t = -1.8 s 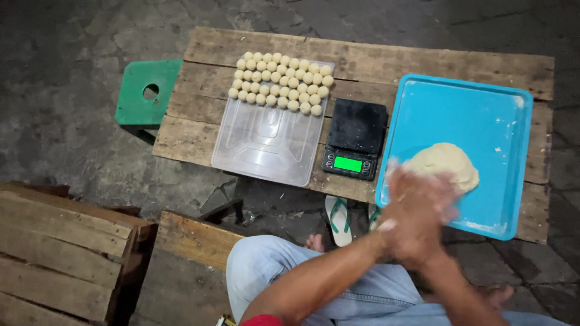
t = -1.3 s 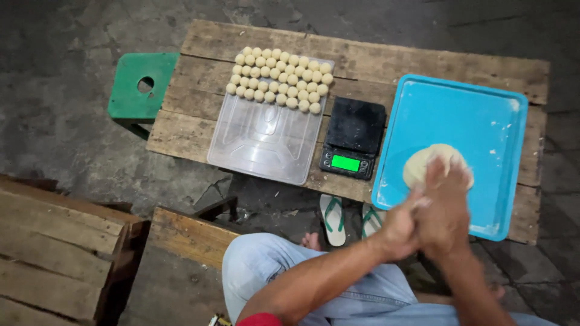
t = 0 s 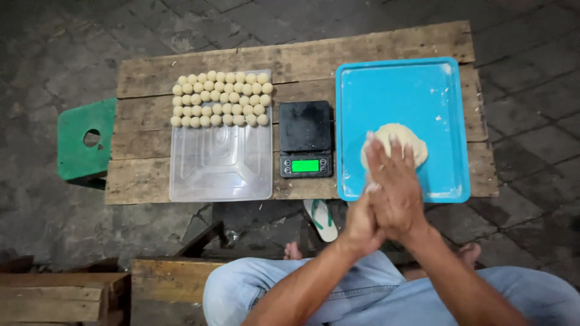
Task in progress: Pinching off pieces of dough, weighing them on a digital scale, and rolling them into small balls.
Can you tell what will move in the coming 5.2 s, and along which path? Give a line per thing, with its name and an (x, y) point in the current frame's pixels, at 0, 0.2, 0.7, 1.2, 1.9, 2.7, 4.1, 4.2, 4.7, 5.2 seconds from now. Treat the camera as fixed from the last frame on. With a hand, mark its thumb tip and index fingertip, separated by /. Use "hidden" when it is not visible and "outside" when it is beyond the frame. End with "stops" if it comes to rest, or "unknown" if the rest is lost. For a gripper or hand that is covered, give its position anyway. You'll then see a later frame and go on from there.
small round dough ball: hidden hidden hidden hidden hidden hidden (362, 162) (365, 161) (334, 155) (184, 135)
left hand: (328, 154)/(365, 134) (347, 189)/(369, 159) (357, 159)/(373, 143) (352, 169)/(377, 153) (330, 148)/(352, 129) (326, 153)/(339, 133) (370, 167)/(368, 144) (373, 165)/(365, 144) (344, 160)/(337, 145) (190, 140)/(179, 132)
right hand: (377, 190)/(374, 150) (337, 221)/(328, 183) (353, 197)/(350, 159) (334, 216)/(323, 179) (329, 211)/(324, 173) (331, 207)/(336, 169) (398, 148)/(384, 138) (392, 149)/(375, 146) (372, 160)/(364, 158) (383, 196)/(386, 186)

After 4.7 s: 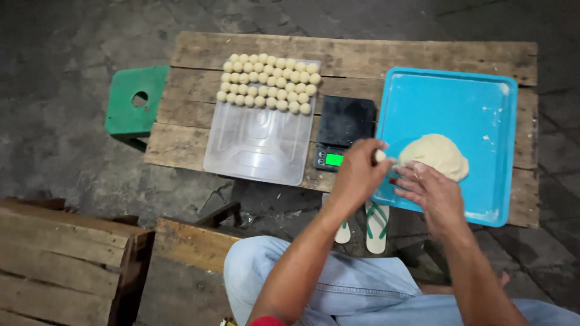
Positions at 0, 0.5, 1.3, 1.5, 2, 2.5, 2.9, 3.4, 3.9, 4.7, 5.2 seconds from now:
small round dough ball: (380, 156) (233, 113) (219, 105) stops
small irregular piece of dough: hidden hidden hidden hidden hidden hidden (443, 177) (451, 177) (424, 166) (412, 166) (402, 162)
left hand: (390, 162)/(385, 147) (237, 119)/(228, 110) (222, 117)/(205, 100) (221, 116)/(206, 102) (245, 102)/(230, 88) (405, 222)/(416, 205) (401, 211)/(415, 205) (411, 207)/(414, 206) (429, 187)/(412, 165) (408, 171)/(403, 163) (404, 174)/(398, 169)
right hand: (418, 168)/(409, 164) (421, 206)/(424, 197) (413, 201)/(413, 188) (412, 201)/(413, 189) (465, 169)/(473, 167) (435, 188)/(449, 168) (433, 182)/(441, 173) (445, 177)/(449, 170) (457, 172)/(430, 166) (434, 182)/(443, 167) (433, 187)/(441, 158)

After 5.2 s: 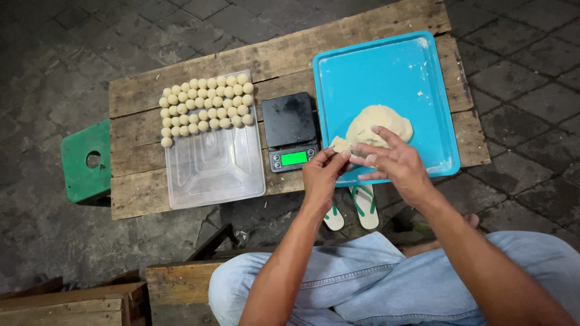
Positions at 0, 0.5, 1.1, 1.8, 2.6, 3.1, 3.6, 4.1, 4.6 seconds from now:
small irregular piece of dough: (340, 145) (335, 143) (311, 131) (290, 117) stops
left hand: (346, 155)/(342, 152) (343, 153)/(338, 151) (315, 137)/(301, 126) (285, 125)/(284, 117) (300, 127)/(299, 120) (378, 150)/(380, 148) (374, 147)/(373, 142) (343, 122)/(339, 115) (287, 119)/(283, 113)
right hand: (371, 161)/(373, 130) (365, 168)/(372, 125) (395, 143)/(391, 117) (393, 136)/(388, 121) (402, 136)/(402, 127) (391, 151)/(394, 137) (382, 152)/(384, 136) stops

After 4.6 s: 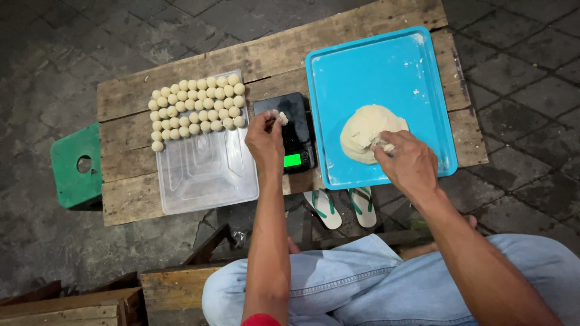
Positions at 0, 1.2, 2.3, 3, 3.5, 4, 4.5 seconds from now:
left hand: (279, 121)/(275, 114) (267, 117)/(265, 113) (353, 191)/(366, 180) (356, 187)/(365, 184) (348, 164)/(332, 149) (325, 149)/(321, 140) (274, 128)/(271, 126)
right hand: (376, 151)/(381, 138) (384, 144)/(388, 136) (388, 144)/(389, 134) (365, 147)/(371, 141) (370, 139)/(361, 139) (373, 141)/(368, 123) (380, 136)/(373, 127)

